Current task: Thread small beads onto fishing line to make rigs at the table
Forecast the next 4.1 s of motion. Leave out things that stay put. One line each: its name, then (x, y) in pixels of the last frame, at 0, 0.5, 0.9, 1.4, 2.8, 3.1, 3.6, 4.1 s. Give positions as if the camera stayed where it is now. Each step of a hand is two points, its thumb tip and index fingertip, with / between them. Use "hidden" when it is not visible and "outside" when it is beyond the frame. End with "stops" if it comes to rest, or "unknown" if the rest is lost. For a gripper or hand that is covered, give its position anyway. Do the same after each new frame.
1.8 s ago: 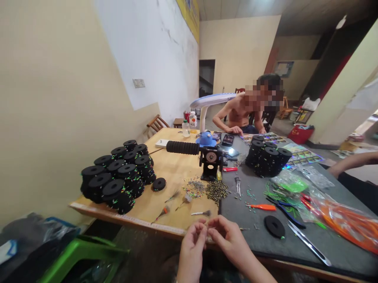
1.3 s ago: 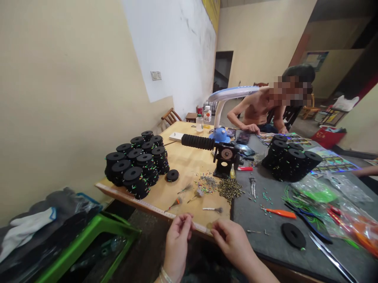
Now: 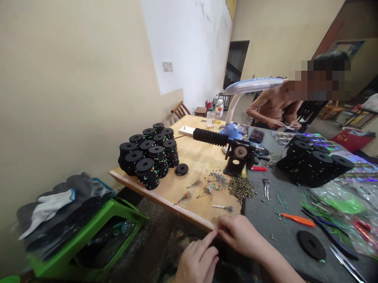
thin fishing line with small beads: (216, 231) (214, 228) (216, 229) (224, 234) (228, 236) (228, 235) (215, 227) (208, 223)
left hand: (212, 256)/(218, 253) (210, 251)/(215, 247) (210, 250)/(216, 231) (214, 250)/(218, 230) (217, 256)/(218, 229) (210, 253)/(216, 227) (195, 244)/(205, 220) (188, 237)/(198, 216)
right hand: (222, 229)/(221, 234) (220, 228)/(220, 232) (221, 229)/(221, 233) (235, 235)/(232, 240) (244, 241)/(241, 246) (243, 238)/(240, 245) (228, 228)/(224, 233) (221, 224)/(218, 230)

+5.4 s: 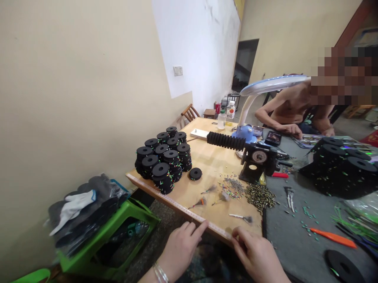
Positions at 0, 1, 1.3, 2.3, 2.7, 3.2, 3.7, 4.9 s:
thin fishing line with small beads: (221, 231) (215, 228) stops
left hand: (196, 236)/(207, 222) (185, 234)/(200, 218) (183, 236)/(199, 217) (185, 242)/(201, 219) stops
right hand: (236, 236)/(233, 242) (230, 234)/(227, 239) (229, 233)/(225, 237) (226, 231)/(226, 237) (227, 233)/(225, 237) (229, 233)/(227, 238) stops

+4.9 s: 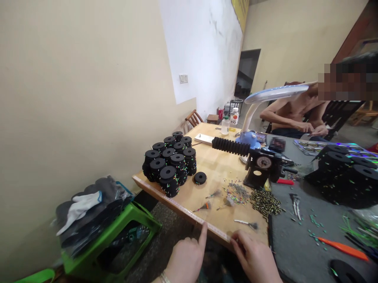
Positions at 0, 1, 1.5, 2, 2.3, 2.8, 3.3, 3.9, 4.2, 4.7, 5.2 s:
thin fishing line with small beads: (219, 233) (219, 230) (220, 233) (233, 241) (246, 248) (256, 255) (264, 260) (276, 265) (282, 265) stops
left hand: (191, 246)/(204, 223) (191, 246)/(205, 223) (190, 247)/(205, 224) (227, 241)/(230, 236) (247, 247)/(242, 256) (256, 250)/(243, 254) (251, 246)/(236, 248) (259, 246)/(241, 247) (266, 243)/(249, 244) (267, 241)/(248, 243) (265, 240)/(247, 242)
right hand: (235, 238)/(234, 245) (235, 239)/(233, 244) (234, 239)/(232, 244) (238, 239)/(238, 247) (248, 242)/(246, 251) (266, 255)/(255, 259) (274, 267)/(266, 267) (283, 277)/(279, 276) (290, 266)/(284, 275) (292, 263)/(282, 269) (286, 268)/(279, 268)

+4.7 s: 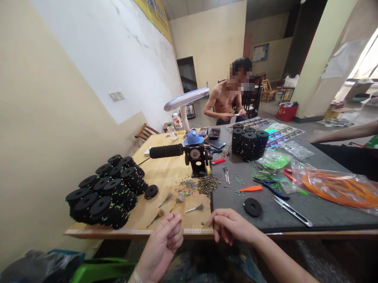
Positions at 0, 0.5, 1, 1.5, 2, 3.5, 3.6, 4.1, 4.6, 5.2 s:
thin fishing line with small beads: (203, 223) (204, 223) (197, 223) (197, 228) (198, 230) (197, 229) (198, 230) (196, 229) (193, 227) (199, 219)
left hand: (182, 215)/(176, 225) (181, 215)/(177, 224) (193, 219)/(188, 228) (198, 221)/(192, 232) (199, 223)/(193, 232) (200, 225)/(193, 233) (199, 225)/(193, 234) (192, 220)/(187, 229) (186, 219)/(181, 227) (202, 226)/(205, 216)
right hand: (212, 219)/(210, 227) (211, 225)/(209, 228) (208, 221)/(202, 218) (202, 228)/(200, 231) (203, 230)/(203, 232) (200, 232)/(200, 236) (200, 232)/(201, 236) (200, 230)/(204, 234) (198, 228)/(205, 231) (196, 221)/(203, 226)

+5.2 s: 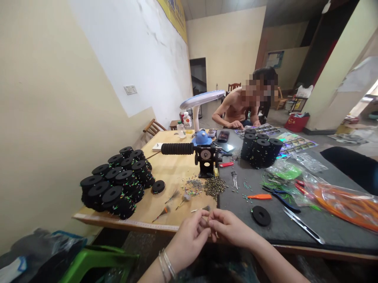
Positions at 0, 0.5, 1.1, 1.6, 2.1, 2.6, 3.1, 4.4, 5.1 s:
thin fishing line with small beads: (208, 221) (214, 226) (220, 232) (220, 231) (222, 231) (224, 229) (221, 227) (222, 232) (222, 231)
left hand: (211, 228)/(214, 218) (216, 224)/(210, 231) (221, 233)/(210, 232) (217, 229)/(209, 234) (218, 227)/(210, 232) (220, 226)/(211, 232) (224, 229)/(217, 232) stops
right hand: (206, 222)/(211, 229) (217, 223)/(213, 223) (232, 232)/(225, 230) (231, 232)/(231, 235) (232, 231)/(231, 234) (235, 229)/(235, 232) (229, 229)/(220, 227) (228, 234)/(222, 234) (226, 233)/(224, 235)

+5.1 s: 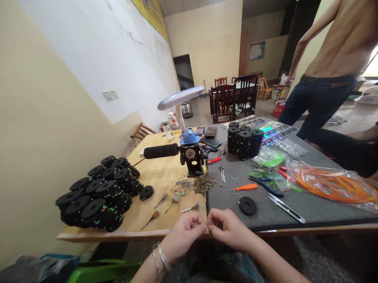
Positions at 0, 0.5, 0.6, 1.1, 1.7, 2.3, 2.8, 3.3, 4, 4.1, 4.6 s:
left hand: (210, 226)/(203, 231) (208, 227)/(202, 232) (208, 226)/(202, 232) (206, 226)/(202, 231) (206, 227)/(201, 231) (205, 215)/(204, 229) (196, 228)/(199, 226) (201, 223)/(197, 229) (191, 232)/(193, 225) (190, 232)/(192, 226) (184, 237)/(185, 229)
right hand: (212, 228)/(210, 231) (213, 227)/(210, 231) (214, 228)/(211, 231) (211, 228)/(207, 230) (214, 228)/(213, 230) (204, 228)/(205, 229) (208, 224)/(208, 228) (214, 219)/(211, 223) (218, 216)/(215, 216) (219, 216)/(217, 215) (251, 207)/(261, 198)

